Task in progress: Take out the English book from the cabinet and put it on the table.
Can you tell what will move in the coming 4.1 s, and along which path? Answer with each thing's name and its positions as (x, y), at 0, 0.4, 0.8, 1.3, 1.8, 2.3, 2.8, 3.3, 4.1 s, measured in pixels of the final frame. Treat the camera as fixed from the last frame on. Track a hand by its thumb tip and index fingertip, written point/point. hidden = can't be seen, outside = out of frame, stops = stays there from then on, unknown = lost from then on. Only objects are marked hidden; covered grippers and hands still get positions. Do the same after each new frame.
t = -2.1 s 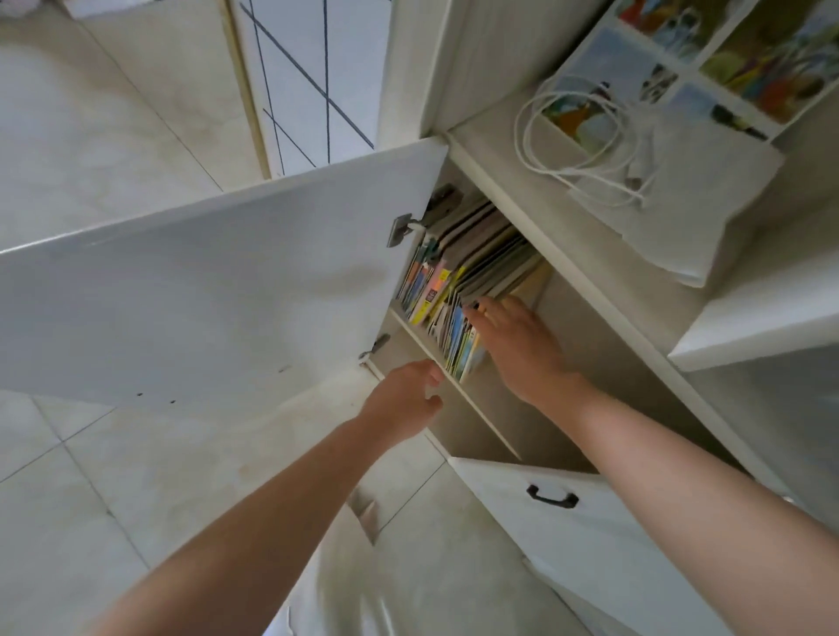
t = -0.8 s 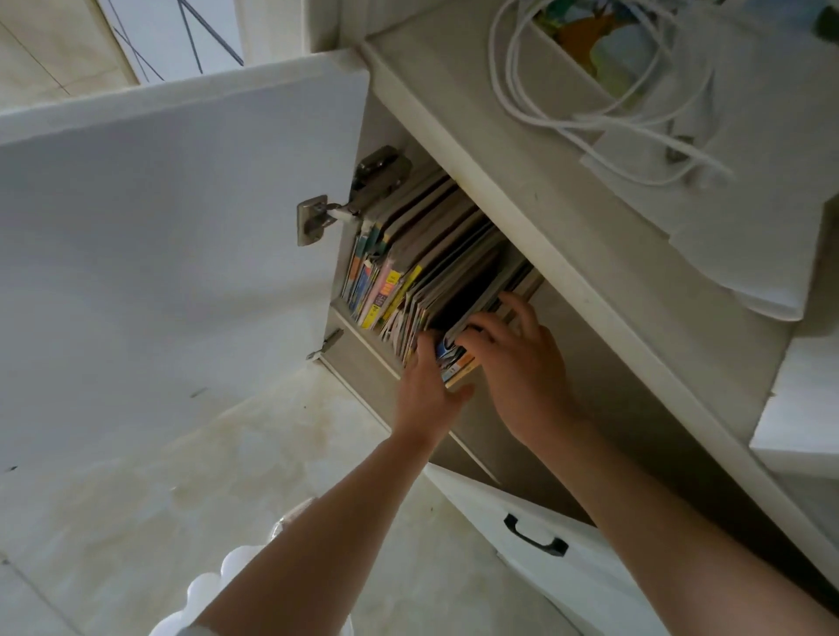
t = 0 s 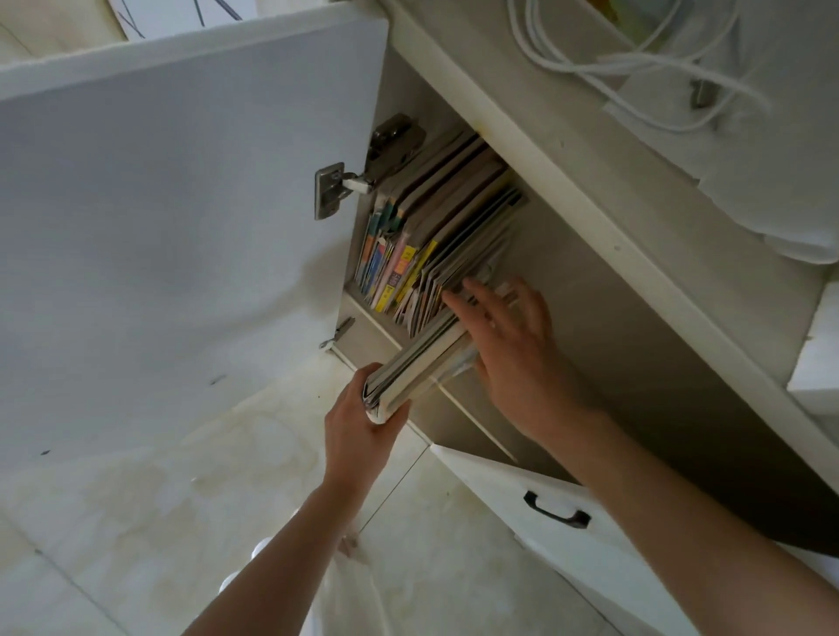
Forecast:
book stack with orange English textbook: (433, 357) (423, 374) (402, 366) (390, 402) outside hidden hidden hidden hidden
left hand: (410, 402)/(388, 367) (412, 413)/(395, 368) (376, 408)/(364, 372) (368, 453)/(349, 412) outside/(124, 599) unknown
right hand: (482, 370)/(450, 292) (472, 361)/(448, 325) (441, 380)/(458, 293) (437, 400)/(454, 339) (351, 620)/(408, 497) unknown

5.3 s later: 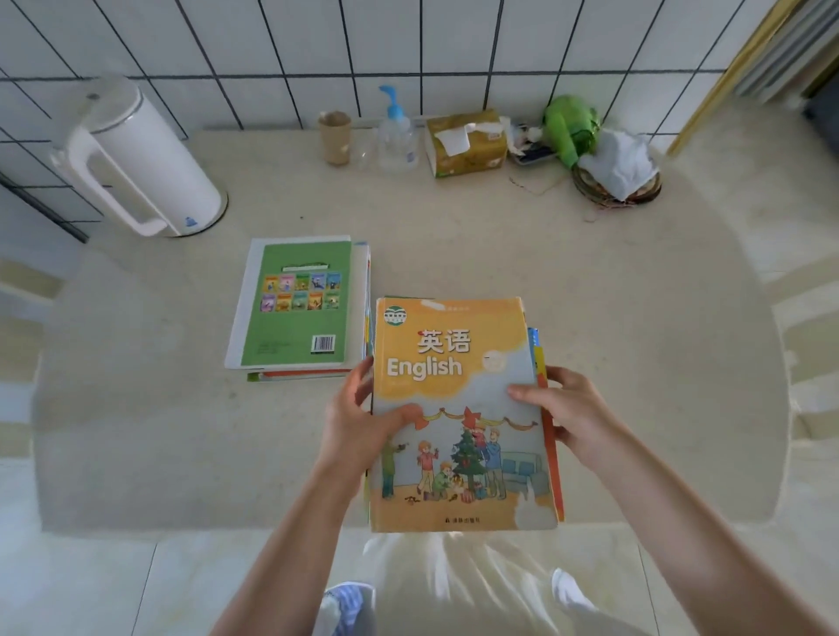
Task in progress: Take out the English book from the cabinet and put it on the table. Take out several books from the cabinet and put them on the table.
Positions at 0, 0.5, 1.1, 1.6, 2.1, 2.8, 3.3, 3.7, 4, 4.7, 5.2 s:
book stack with orange English textbook: (460, 413) (467, 368) (469, 396) (480, 391) (413, 300) (325, 287) (321, 297) (313, 299) (300, 295) (300, 295) hidden
left hand: (422, 411)/(375, 358) (423, 380)/(418, 341) (429, 408)/(415, 360) (428, 395)/(423, 354) (354, 325)/(316, 284) (244, 272)/(241, 260) (244, 281)/(241, 284) (236, 308)/(227, 294) (315, 310)/(313, 283) (527, 494)/(538, 495) outside
right hand: (502, 391)/(528, 372) (515, 368)/(536, 322) (516, 399)/(529, 335) (514, 399)/(525, 369) (446, 299)/(460, 257) (326, 271)/(345, 277) (330, 293)/(348, 280) (342, 313)/(335, 290) (406, 338)/(409, 311) (617, 604)/(640, 586) outside

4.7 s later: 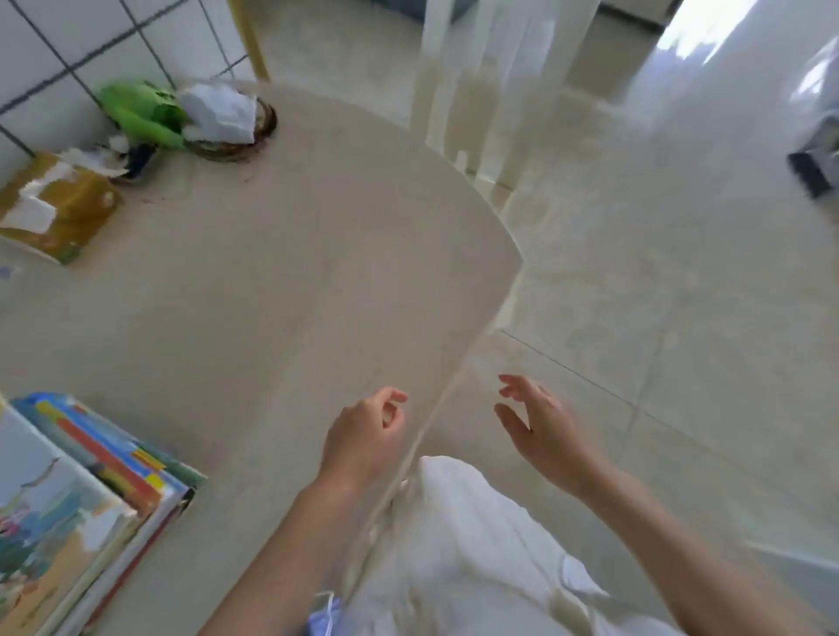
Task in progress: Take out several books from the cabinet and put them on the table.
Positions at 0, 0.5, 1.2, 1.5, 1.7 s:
left hand: (398, 412)/(406, 402) (683, 526)/(694, 521) outside outside outside
right hand: (496, 405)/(498, 378) (816, 617)/(812, 581) outside outside outside

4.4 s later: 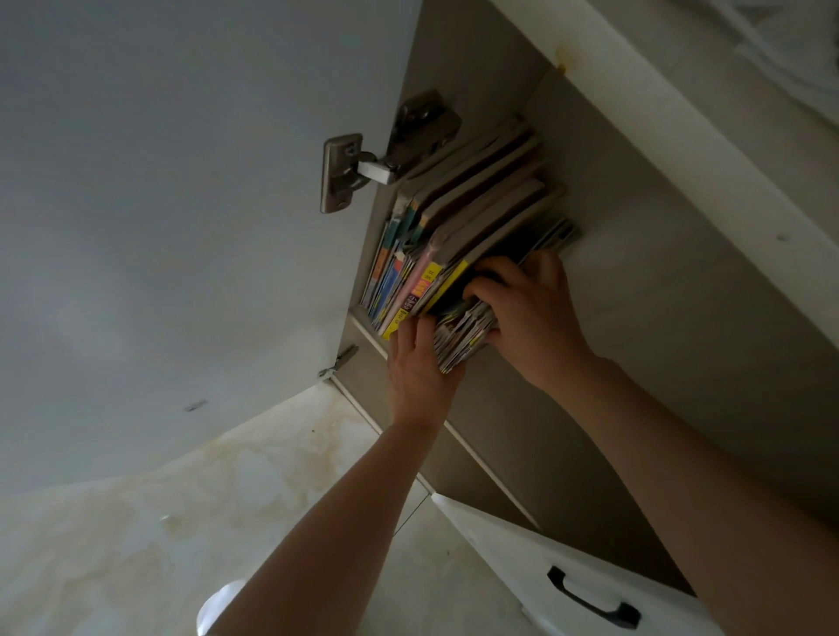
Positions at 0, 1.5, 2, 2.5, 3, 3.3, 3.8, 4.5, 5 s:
book stack with blue cartoon picture book: (477, 315) (457, 363) (445, 377) (442, 467) outside hidden hidden hidden hidden
left hand: (464, 366)/(434, 323) (424, 408)/(406, 359) (402, 415)/(392, 361) (380, 512)/(363, 441) outside unknown
right hand: (484, 335)/(474, 297) (481, 376)/(522, 296) (472, 403)/(492, 345) (486, 495)/(502, 430) outside/(342, 591) unknown

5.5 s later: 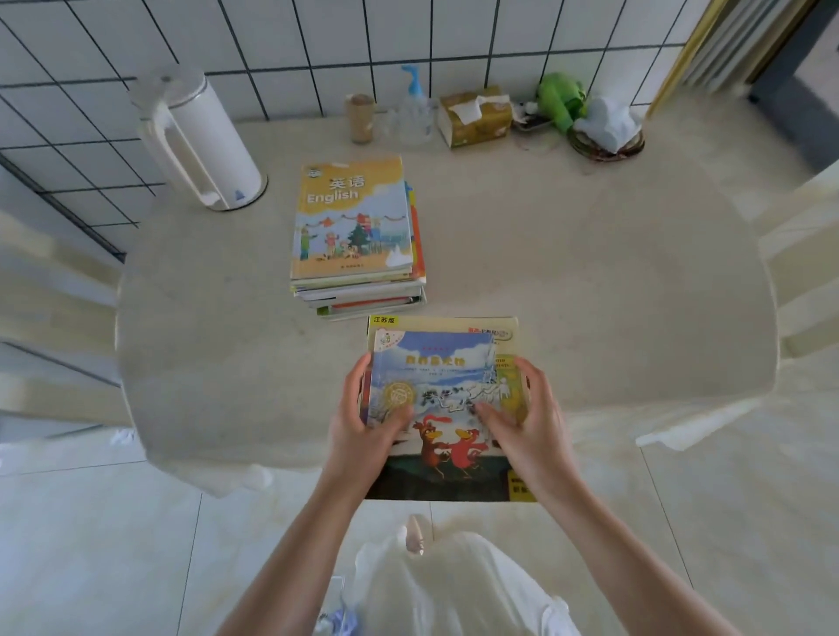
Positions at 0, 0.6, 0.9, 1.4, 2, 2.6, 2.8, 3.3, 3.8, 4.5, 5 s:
book stack with blue cartoon picture book: (446, 409) (480, 347) (510, 346) (522, 303) (516, 310) (505, 306) (493, 293) (470, 289) (467, 293) (465, 289) (466, 269)
left hand: (415, 405)/(377, 356) (466, 308)/(432, 279) (501, 304)/(456, 273) (513, 255)/(475, 215) (495, 282)/(479, 257) (488, 290)/(470, 268) (483, 274)/(459, 262) (456, 259)/(429, 263) (450, 263)/(430, 268) (464, 265)/(433, 231) (460, 236)/(467, 215)
right hand: (470, 405)/(508, 362) (514, 292)/(535, 260) (544, 284)/(560, 249) (559, 266)/(562, 253) (554, 279)/(559, 242) (539, 277)/(540, 257) (529, 258)/(527, 245) (495, 245)/(497, 245) (493, 243)/(500, 242) (500, 246)/(504, 242) (520, 230)/(522, 216)

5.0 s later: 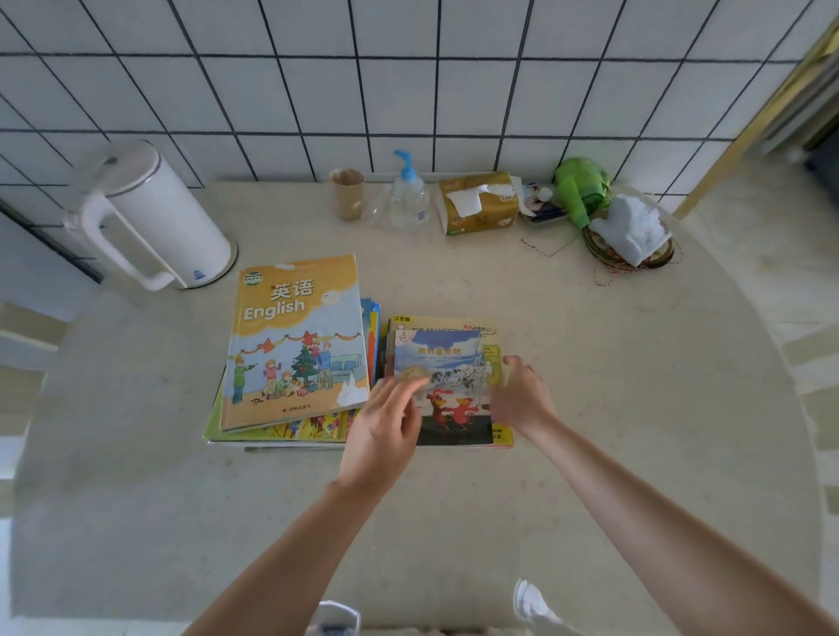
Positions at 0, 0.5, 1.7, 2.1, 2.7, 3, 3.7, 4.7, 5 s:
book stack with blue cartoon picture book: (446, 380) (468, 382) (468, 382) hidden hidden hidden hidden hidden hidden
left hand: (412, 402)/(424, 376) (347, 415)/(337, 373) outside unknown
right hand: (496, 385)/(504, 358) (437, 437)/(447, 423) outside unknown

